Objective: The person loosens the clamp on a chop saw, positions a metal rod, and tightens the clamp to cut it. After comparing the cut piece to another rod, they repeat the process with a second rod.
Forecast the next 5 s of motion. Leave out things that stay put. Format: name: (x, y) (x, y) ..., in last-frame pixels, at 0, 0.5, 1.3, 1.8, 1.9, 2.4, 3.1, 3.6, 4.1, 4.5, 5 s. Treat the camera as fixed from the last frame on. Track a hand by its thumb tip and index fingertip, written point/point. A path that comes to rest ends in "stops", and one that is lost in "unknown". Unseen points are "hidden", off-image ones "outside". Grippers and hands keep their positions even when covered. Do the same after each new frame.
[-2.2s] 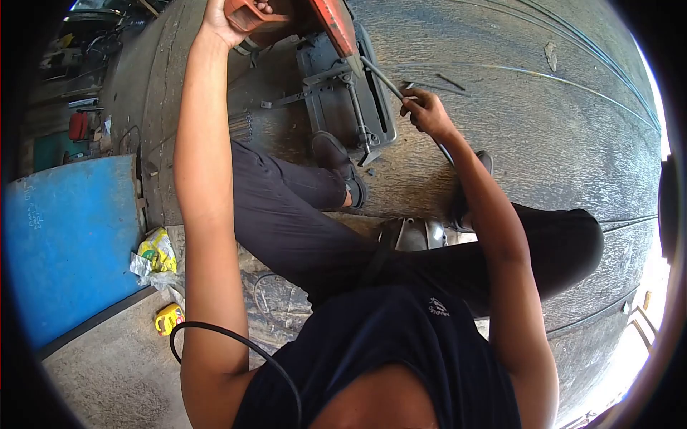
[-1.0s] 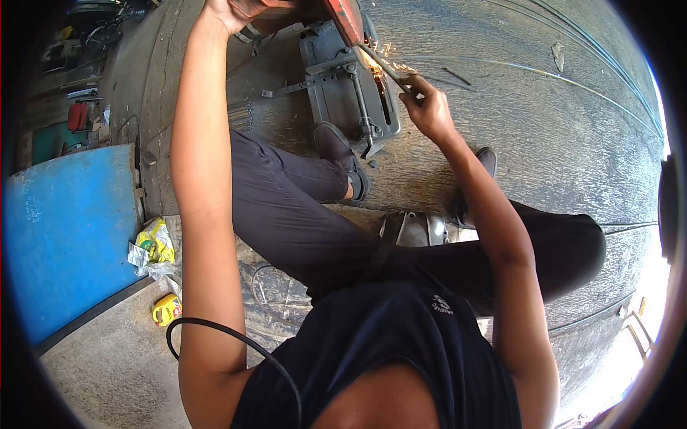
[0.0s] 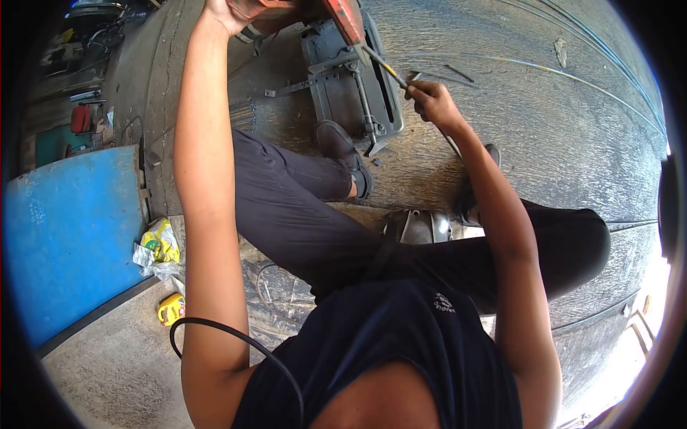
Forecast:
short metal rod: (416, 97) (423, 106) (422, 109) (418, 108) (421, 108) (422, 105) (421, 105) (436, 74) (438, 39) stops
right hand: (408, 88)/(405, 97) (410, 88)/(404, 87) (411, 94)/(402, 92) (411, 92)/(401, 97) (411, 93)/(402, 97) (408, 96)/(400, 84) (410, 89)/(404, 94) (419, 68)/(419, 78) (402, 40)/(418, 44) stops

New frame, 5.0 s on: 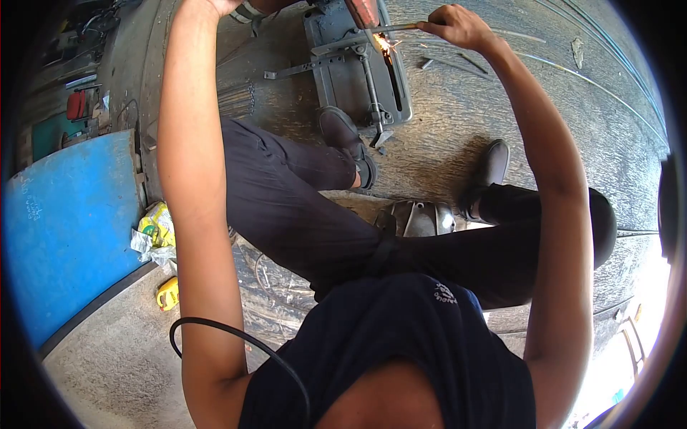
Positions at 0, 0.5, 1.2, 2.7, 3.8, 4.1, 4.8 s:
red chop saw: (338, 32) (332, 8) (344, 16) stops
short metal rod: (456, 27) (525, 35) hidden hidden hidden hidden hidden
right hand: (422, 28)/(440, 32) (504, 30)/(521, 52) unknown

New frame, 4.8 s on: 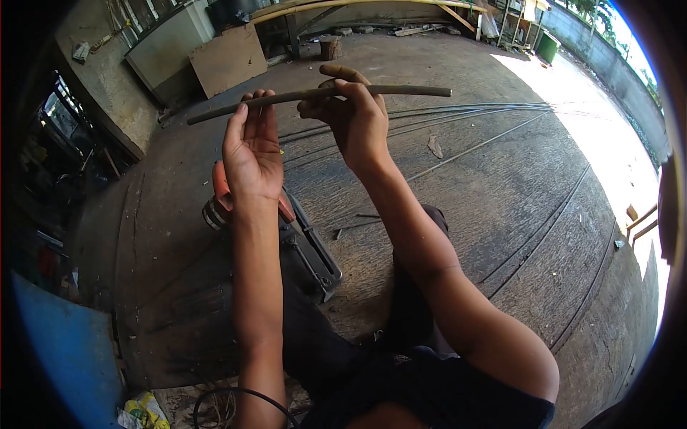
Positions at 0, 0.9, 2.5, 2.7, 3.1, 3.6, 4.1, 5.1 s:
short metal rod: (319, 93) (346, 89) hidden (216, 306) (210, 303) (194, 311) (197, 311) hidden
left hand: (241, 106)/(251, 96) (241, 119)/(252, 118) unknown
right hand: (345, 83)/(323, 69) (323, 88)/(312, 83) unknown

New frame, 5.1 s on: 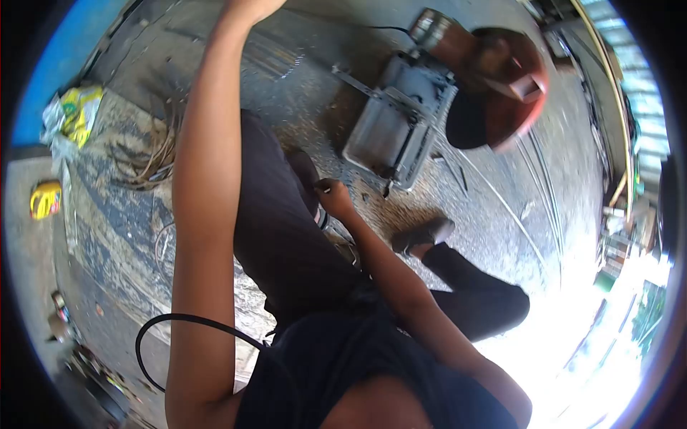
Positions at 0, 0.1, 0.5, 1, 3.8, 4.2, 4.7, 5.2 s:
red chop saw: (451, 91) (451, 91) (451, 91) (451, 103) (462, 99) (455, 100) stops
long metal rod: (505, 204) (505, 204) (505, 204) (531, 209) (510, 193) (509, 171) (504, 175) (513, 140)
left hand: outside outside (514, 32)/(496, 10) (552, 51)/(548, 49) (562, 69)/(555, 72) (563, 66)/(555, 62) (327, 57)/(327, 68) (331, 64)/(329, 65)
right hand: (316, 188)/(318, 184) (338, 204)/(338, 202) (429, 214)/(424, 218) (496, 188)/(487, 186) (501, 201)/(495, 193) (486, 184)/(482, 180) (485, 186)/(481, 180) (490, 185)/(485, 178)

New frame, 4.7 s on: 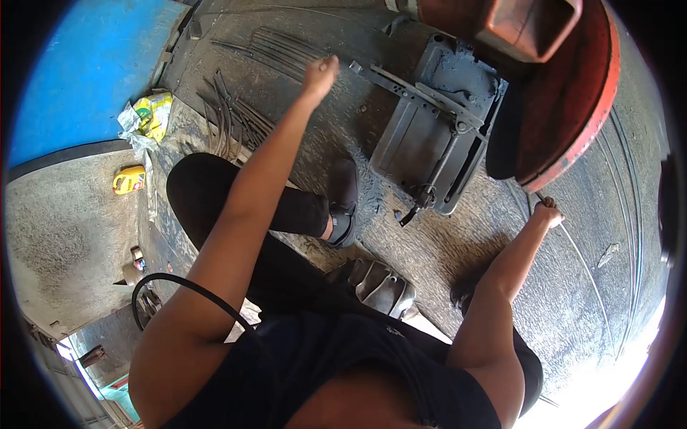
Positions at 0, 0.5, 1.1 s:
left hand: (334, 58)/(338, 70) (351, 63)/(351, 64) (351, 63)/(350, 63)

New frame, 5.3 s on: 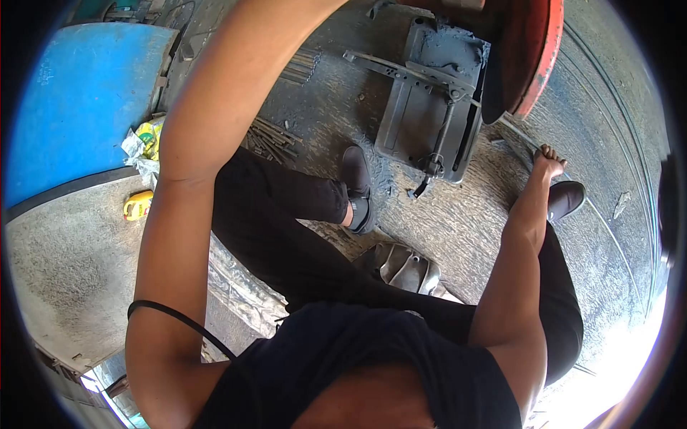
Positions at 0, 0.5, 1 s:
red chop saw: hidden (500, 78) (514, 71)

